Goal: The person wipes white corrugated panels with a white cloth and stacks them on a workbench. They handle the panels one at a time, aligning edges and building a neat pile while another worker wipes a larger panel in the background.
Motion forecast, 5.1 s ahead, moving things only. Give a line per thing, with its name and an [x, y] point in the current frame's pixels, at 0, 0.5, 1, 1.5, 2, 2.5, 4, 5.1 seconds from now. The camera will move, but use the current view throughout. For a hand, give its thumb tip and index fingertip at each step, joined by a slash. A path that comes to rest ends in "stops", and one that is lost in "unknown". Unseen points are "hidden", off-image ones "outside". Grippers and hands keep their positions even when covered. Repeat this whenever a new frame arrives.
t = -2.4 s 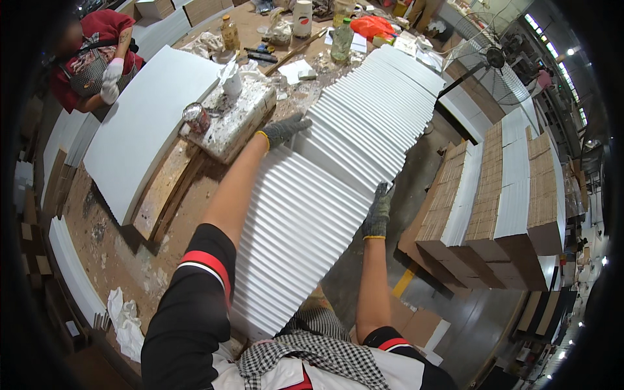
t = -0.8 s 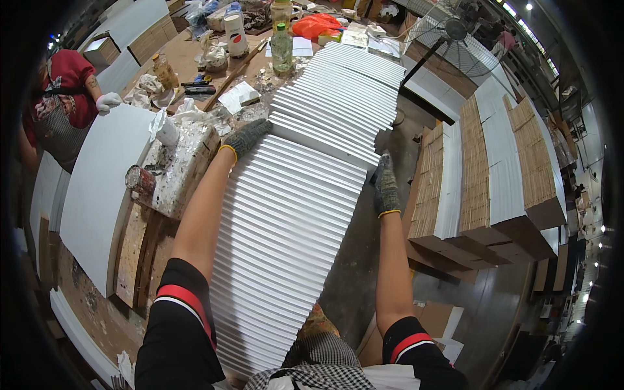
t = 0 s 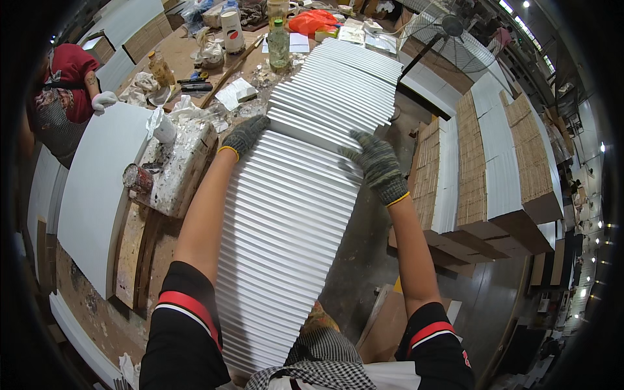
row of white panels: [304, 175] [299, 179] [291, 191] [268, 228] [259, 254] [269, 236] [296, 179] [315, 149]
left hand: [263, 122]/[263, 119] [259, 113]/[259, 115] [232, 162]/[239, 162] [186, 234]/[188, 214] [184, 299]/[179, 279] [180, 284]/[175, 271] [258, 135]/[261, 124] [280, 94]/[289, 87]
right hand: [364, 160]/[356, 151] [371, 161]/[367, 154] [373, 204]/[372, 190] [354, 284]/[350, 265] [275, 337]/[277, 314] [292, 295]/[315, 272] [370, 165]/[378, 157] [377, 124]/[386, 122]

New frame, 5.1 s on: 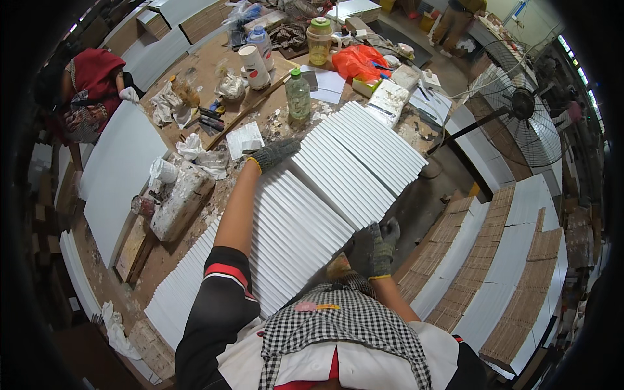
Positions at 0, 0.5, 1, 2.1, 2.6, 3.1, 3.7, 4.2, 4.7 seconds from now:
row of white panels: [302, 219] [307, 214] [321, 203] [329, 197] [330, 198] [328, 199] [311, 205] [315, 203] [303, 220]
left hand: [285, 155]/[298, 147] [305, 136]/[311, 132] [314, 125]/[322, 122] [341, 116]/[344, 113] [339, 118]/[347, 109] [327, 116]/[334, 111] [301, 132]/[305, 140] [314, 123]/[318, 129] [338, 115]/[342, 117]
right hand: [366, 224]/[382, 219] [379, 209]/[390, 205] [413, 196]/[403, 183] [386, 124]/[398, 108] [398, 126]/[407, 112] [420, 172]/[419, 166] [397, 187]/[403, 179] [413, 176]/[409, 167] [404, 170]/[398, 162]

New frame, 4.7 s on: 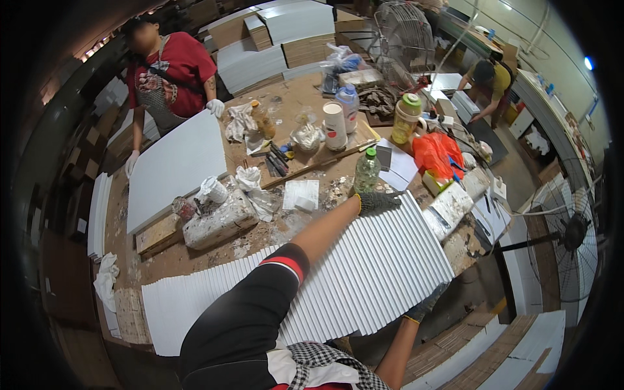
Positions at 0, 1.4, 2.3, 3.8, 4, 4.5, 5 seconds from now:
row of white panels: [327, 283] [329, 276] [304, 280] stops
left hand: [398, 203]/[402, 205] [301, 234]/[314, 231] [298, 279]/[302, 260] [149, 318]/[151, 315] [150, 319]/[149, 314] [144, 321]/[146, 317] [150, 325]/[152, 322]
right hand: [438, 280]/[436, 269] [335, 336]/[357, 314] [352, 377]/[354, 374] [218, 367]/[222, 363] [193, 363]/[196, 358] [189, 354]/[207, 357] [191, 349]/[210, 352]

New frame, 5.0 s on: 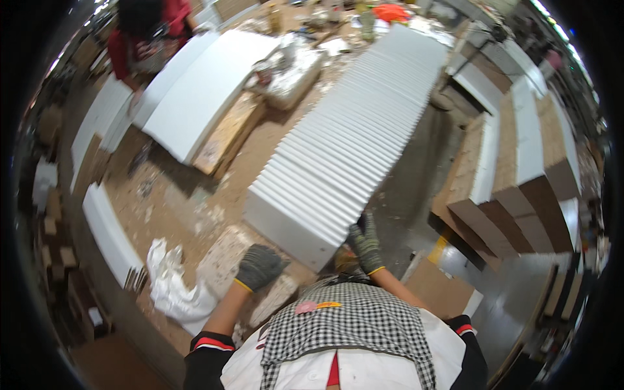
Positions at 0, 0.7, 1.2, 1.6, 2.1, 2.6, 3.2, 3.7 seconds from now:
row of white panels: [351, 141] [343, 132] [344, 144] [343, 144] [341, 142] [347, 140] [357, 134] [359, 132]
worn white wrapped block: [244, 276] [271, 276] [271, 276] [271, 276] [271, 276] [271, 276] hidden hidden
left hand: [279, 260]/[275, 256] [261, 180]/[258, 167] [275, 150]/[283, 144] [289, 134]/[292, 128] [307, 113]/[308, 111] [301, 117]/[305, 109] [325, 93]/[326, 89] [333, 87]/[335, 81]
right hand: [348, 225]/[364, 211] [322, 235]/[349, 215] [351, 195]/[376, 192] [380, 163]/[397, 162] [389, 148]/[406, 148] [401, 135]/[417, 136] [413, 120]/[428, 121] [417, 122]/[421, 114]

